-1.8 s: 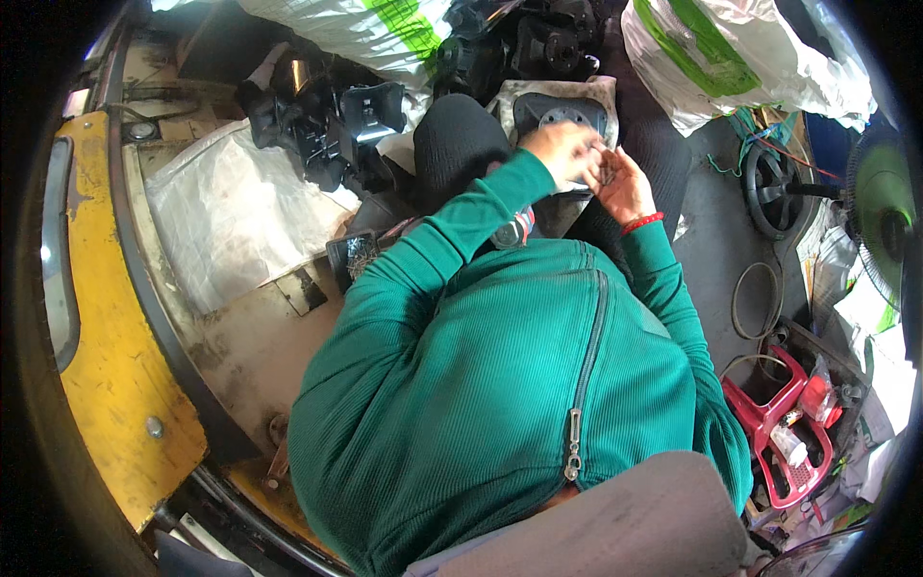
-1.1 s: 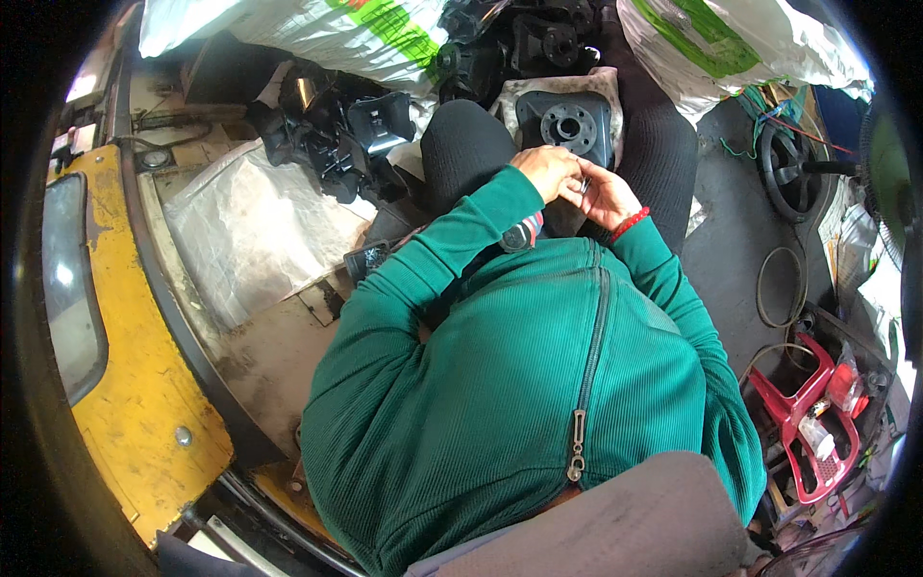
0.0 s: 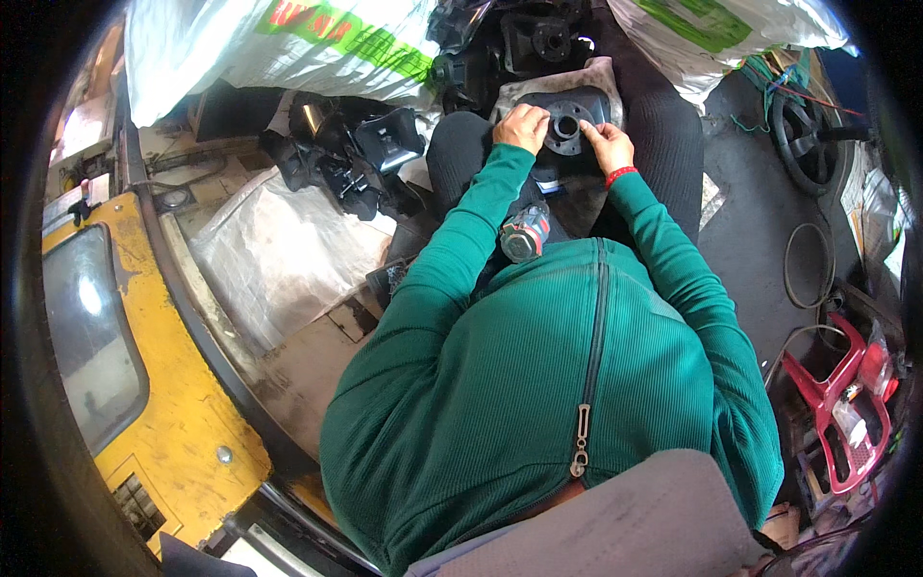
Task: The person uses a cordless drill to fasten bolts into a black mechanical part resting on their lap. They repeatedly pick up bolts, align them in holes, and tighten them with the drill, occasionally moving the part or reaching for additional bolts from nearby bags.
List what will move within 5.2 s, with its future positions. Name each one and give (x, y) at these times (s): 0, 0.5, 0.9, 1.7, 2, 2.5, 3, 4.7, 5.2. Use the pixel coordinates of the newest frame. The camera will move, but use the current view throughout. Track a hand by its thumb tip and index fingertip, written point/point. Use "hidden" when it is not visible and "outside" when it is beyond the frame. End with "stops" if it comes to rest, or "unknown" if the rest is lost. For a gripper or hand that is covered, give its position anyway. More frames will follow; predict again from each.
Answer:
blue and red cordless drill: (525, 234) (525, 234) (525, 234) (525, 234) (525, 234) (525, 234) (525, 234) (483, 124) (510, 95)
left hand: (549, 122)/(547, 117) (546, 117)/(543, 111) (541, 121)/(539, 118) (531, 107)/(531, 102) (531, 107)/(530, 104) (536, 107)/(538, 107) (484, 233)/(497, 195) (491, 131)/(485, 129) (503, 133)/(487, 108)

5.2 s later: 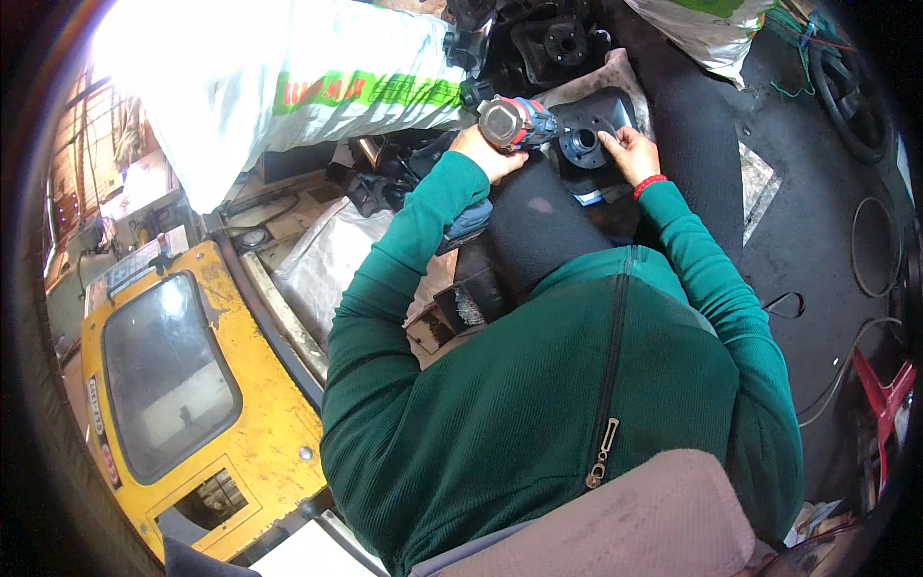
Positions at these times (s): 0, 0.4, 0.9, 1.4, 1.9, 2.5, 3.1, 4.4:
blue and red cordless drill: (508, 133) (520, 138) (511, 180) (549, 287) stops
left hand: (523, 161)/(507, 137) (526, 169)/(513, 141) (525, 206)/(505, 180) (532, 256)/(548, 229) (592, 182)/(589, 173) (582, 156)/(576, 144) (633, 199)/(630, 185) (636, 194)/(631, 176)
right hand: (600, 135)/(620, 150) (600, 142)/(620, 159) (602, 130)/(614, 139) (643, 167)/(630, 156) (629, 175)/(615, 171) (637, 164)/(622, 152) (636, 170)/(612, 164) (658, 155)/(622, 150)

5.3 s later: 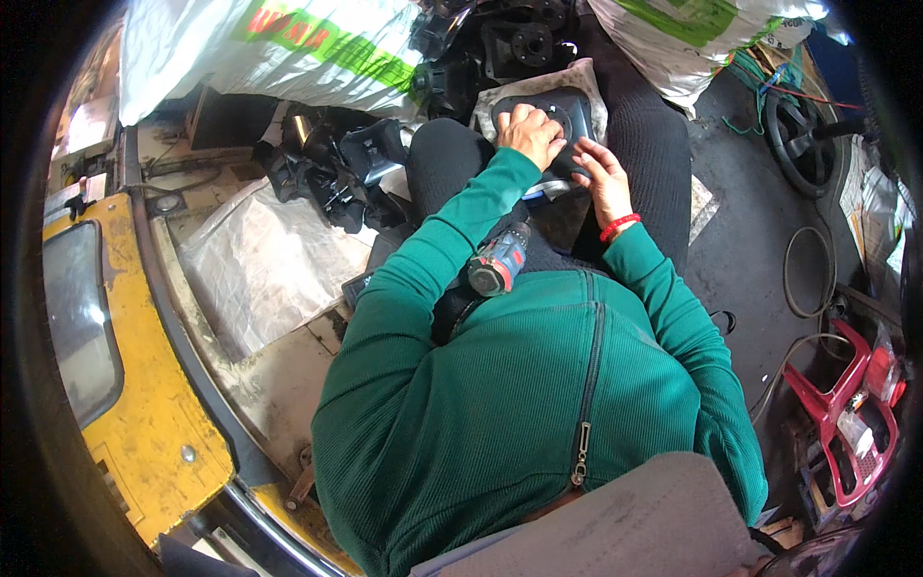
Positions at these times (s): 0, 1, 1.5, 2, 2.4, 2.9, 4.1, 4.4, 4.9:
blue and red cordless drill: (498, 261) (476, 147) (499, 140) (513, 130) (514, 150) (482, 105) (491, 106) (495, 115) (471, 110)
left hand: (562, 142)/(556, 135) (503, 176)/(488, 161) (512, 172)/(495, 137) (512, 159)/(508, 133) (525, 167)/(517, 141) (502, 134)/(492, 104) (499, 125)/(500, 95) (506, 129)/(505, 100) (491, 138)/(487, 95)
right hand: (584, 155)/(582, 141) (552, 146)/(556, 139) (551, 146)/(554, 141) (553, 132)/(553, 133) (552, 139)/(555, 143) (547, 126)/(545, 105) (551, 113)/(548, 102) (554, 116)/(548, 113) (557, 113)/(555, 103)

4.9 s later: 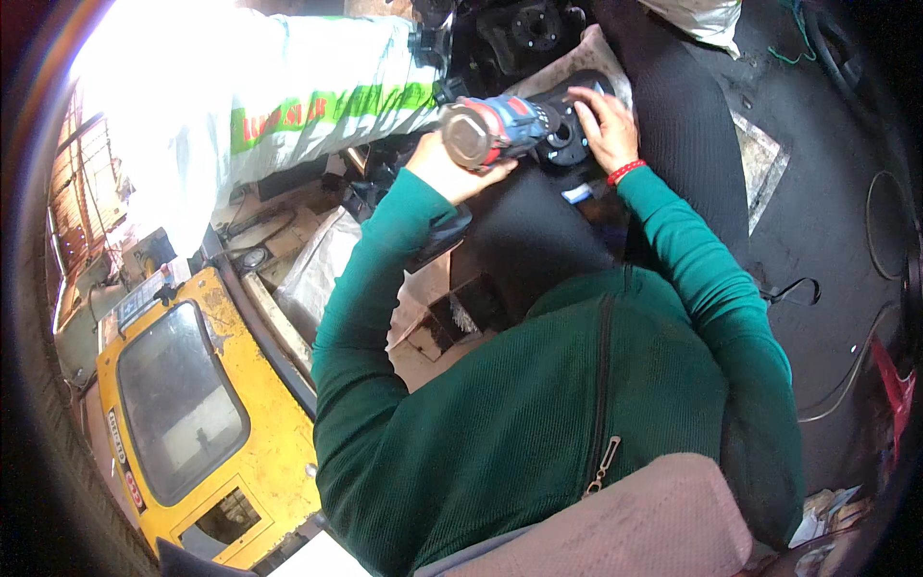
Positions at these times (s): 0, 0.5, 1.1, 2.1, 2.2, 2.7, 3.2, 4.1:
blue and red cordless drill: (490, 133) (483, 177) (496, 171) (559, 259) (570, 262) (574, 257) (548, 262) (548, 262)
black plastic horn housing: (568, 130) (558, 129) (563, 131) (576, 126) (574, 125) (458, 43) (471, 54) (466, 73)
black round flange with holes: (562, 136) (562, 136) (562, 136) (567, 124) (569, 126) (449, 44) (500, 53) (476, 79)
left hand: (507, 174)/(491, 126) (502, 216)/(481, 179) (505, 201)/(492, 177) (549, 289)/(542, 236) (548, 302)/(549, 247) (539, 296)/(538, 245) (152, 154)/(147, 153) (148, 167)/(148, 174)
right hand: (579, 107)/(574, 96) (555, 163)/(556, 153) (574, 122)/(566, 99) (593, 118)/(602, 117) (593, 117)/(600, 129) (473, 38)/(489, 34) (493, 46)/(494, 10) unknown

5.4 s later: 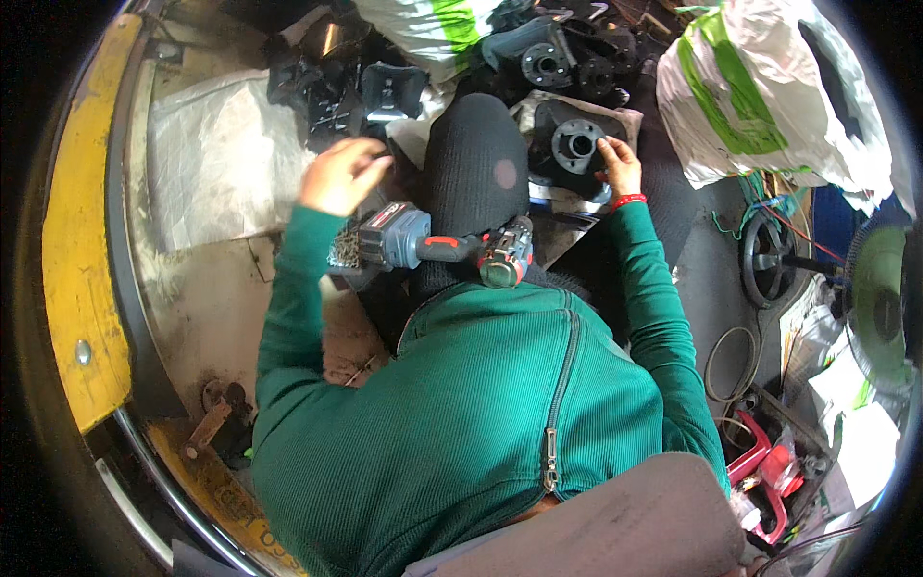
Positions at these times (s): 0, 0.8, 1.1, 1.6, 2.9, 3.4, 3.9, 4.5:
handful of small bolts: hidden hidden hidden (348, 235) (564, 212) (569, 215) (601, 200) hidden
left hand: (386, 164)/(377, 153) (366, 251)/(353, 208) (367, 238)/(359, 209) (350, 239)/(349, 232) (556, 189)/(555, 174) (560, 193)/(563, 185) (555, 133)/(555, 132) (561, 117)/(559, 109)
right hand: (599, 141)/(600, 138) (627, 153)/(627, 152) (634, 151)/(630, 150) (640, 150)/(634, 140) (566, 186)/(552, 181) (574, 190)/(562, 187) (610, 172)/(593, 170) (600, 142)/(597, 155)

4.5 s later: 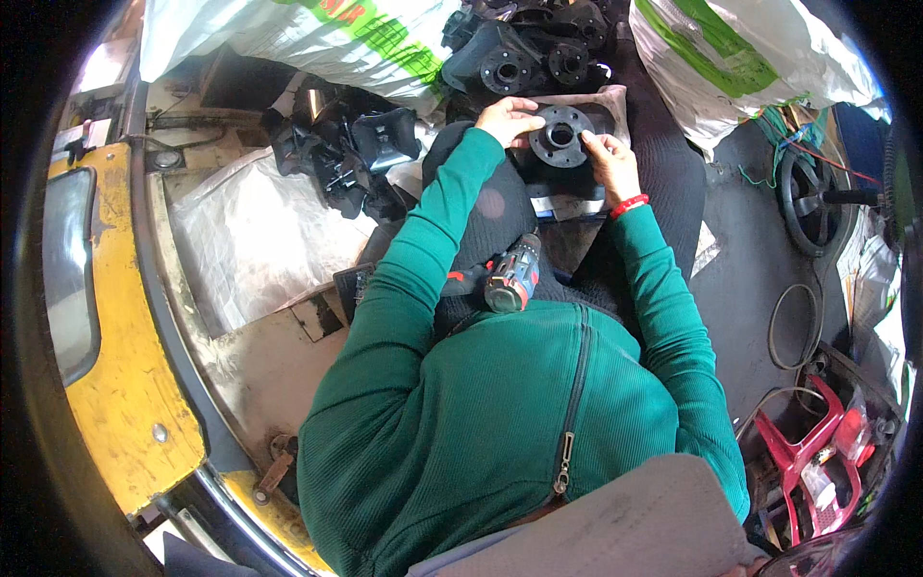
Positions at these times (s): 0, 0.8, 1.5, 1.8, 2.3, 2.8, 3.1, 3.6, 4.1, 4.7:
blue and red cordless drill: (506, 276) (506, 276) (506, 276) (506, 276) (493, 261) (453, 121) (456, 124) (477, 104) (454, 99) (491, 109)
left hand: (539, 121)/(536, 112) (537, 121)/(539, 121) (542, 118)/(542, 126) (533, 124)/(519, 114) (488, 275)/(494, 232) (487, 134)/(483, 124) (491, 138)/(484, 130) (503, 128)/(485, 123) (490, 105)/(482, 112) (508, 133)/(492, 118)

